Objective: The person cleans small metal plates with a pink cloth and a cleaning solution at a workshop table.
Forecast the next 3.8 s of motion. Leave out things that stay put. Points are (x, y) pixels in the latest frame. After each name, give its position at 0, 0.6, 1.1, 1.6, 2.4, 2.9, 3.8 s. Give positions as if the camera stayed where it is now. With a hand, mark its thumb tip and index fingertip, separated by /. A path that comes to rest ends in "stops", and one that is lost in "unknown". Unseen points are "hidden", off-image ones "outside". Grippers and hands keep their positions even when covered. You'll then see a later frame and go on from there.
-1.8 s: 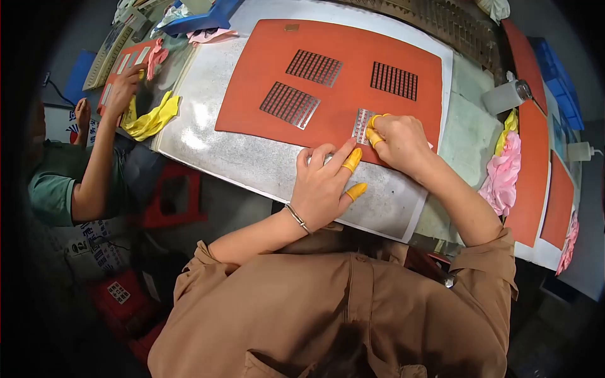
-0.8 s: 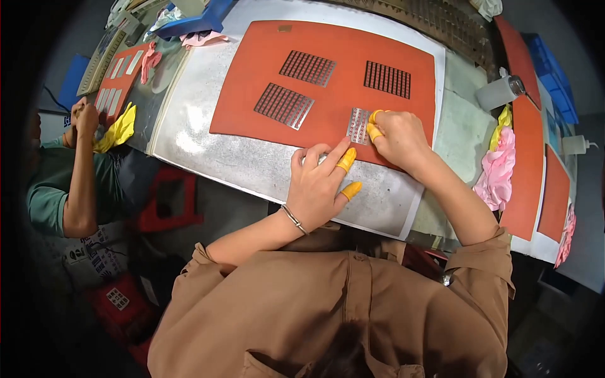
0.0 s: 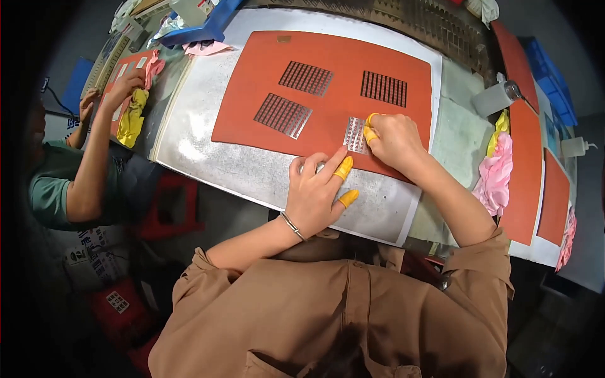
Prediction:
pale pink wiping cloth: hidden hidden hidden hidden (513, 159) (524, 139) (394, 134)
right hand: (372, 136)/(375, 135) (368, 147)/(373, 148) (374, 121)/(375, 123) (375, 124)/(376, 124) (509, 113)/(506, 111) (515, 91)/(514, 89) (384, 134)/(386, 129)

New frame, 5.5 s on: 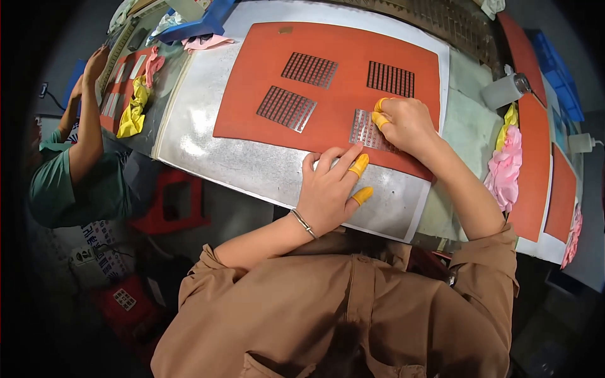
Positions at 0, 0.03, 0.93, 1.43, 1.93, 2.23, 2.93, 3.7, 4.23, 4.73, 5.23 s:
pale pink wiping cloth: hidden hidden hidden hidden hidden hidden (406, 142) (446, 164) (446, 155) (448, 156) (445, 172)
right hand: (375, 119)/(382, 121) (375, 119)/(383, 121) (376, 148)/(383, 145) (377, 144)/(384, 143) (376, 146)/(383, 145) (377, 140)/(385, 141) (397, 144)/(403, 136) (376, 143)/(379, 142) (378, 148)/(380, 144) (380, 145)/(384, 144) (378, 145)/(385, 147)

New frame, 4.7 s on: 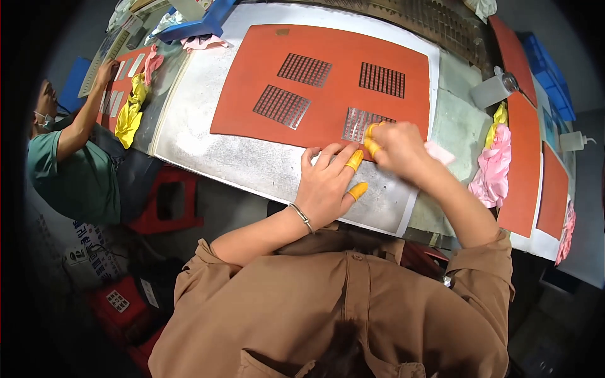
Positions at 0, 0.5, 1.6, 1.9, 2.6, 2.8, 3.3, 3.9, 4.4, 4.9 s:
pale pink wiping cloth: (439, 153) (436, 169) hidden hidden hidden hidden (428, 136) (428, 156) (427, 142) (427, 129)
right hand: (372, 143)/(376, 142) (371, 143)/(378, 145) (376, 131)/(382, 131) (372, 129)/(376, 126) (377, 117)/(379, 117) (377, 121)/(377, 119) (382, 114)/(383, 113) (380, 125)/(382, 124) (375, 123)/(381, 124) (373, 116)/(378, 117)

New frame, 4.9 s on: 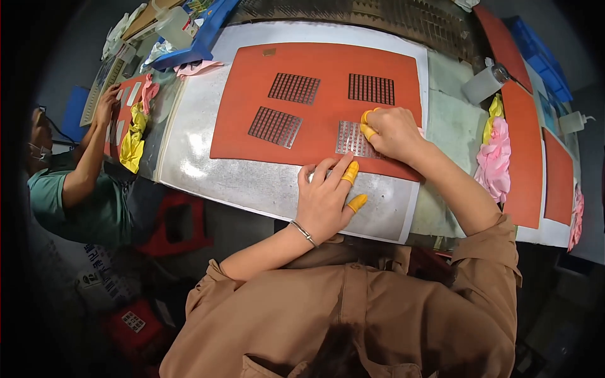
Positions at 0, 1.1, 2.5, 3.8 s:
pale pink wiping cloth: (422, 133) hidden (443, 194) hidden
left hand: (359, 199)/(351, 173) (360, 197)/(352, 175) (413, 186)/(401, 162) (338, 191)/(338, 165)
right hand: (366, 127)/(371, 127) (368, 127)/(372, 126) (461, 150)/(454, 137) (511, 74)/(509, 65)

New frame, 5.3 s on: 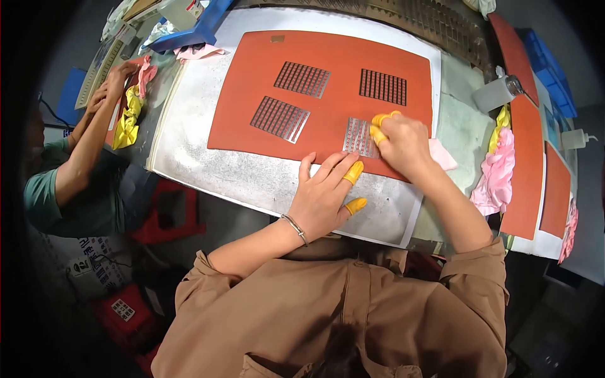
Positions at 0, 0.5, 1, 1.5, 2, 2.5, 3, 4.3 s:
right hand: (377, 129)/(379, 127) (380, 128)/(383, 125) (380, 130)/(383, 127) (377, 136)/(381, 133) (380, 149)/(382, 148) (378, 140)/(381, 137) (375, 130)/(379, 127) (371, 151)/(369, 145)

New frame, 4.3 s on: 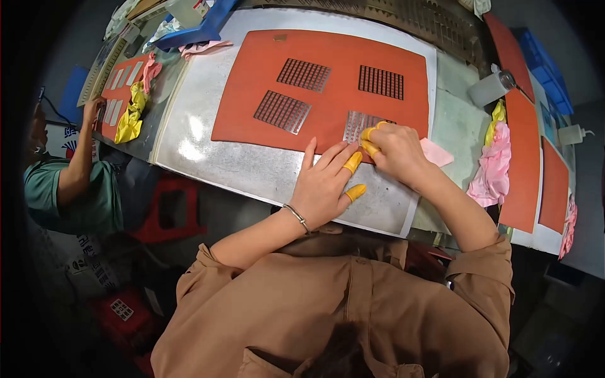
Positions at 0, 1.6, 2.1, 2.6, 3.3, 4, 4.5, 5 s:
pale pink wiping cloth: (435, 152) (448, 153) hidden hidden (384, 127) (434, 164) (434, 160) (437, 159)
perforated metal plate: (362, 127) (362, 127) (368, 132) (368, 138) (356, 123) stops
right hand: (369, 146)/(368, 140) (443, 131)/(441, 124) (512, 75)/(511, 72) (498, 118)/(495, 110) (373, 126)/(376, 117) (368, 128)/(369, 123) (370, 134)/(371, 130) (370, 134)/(370, 130)

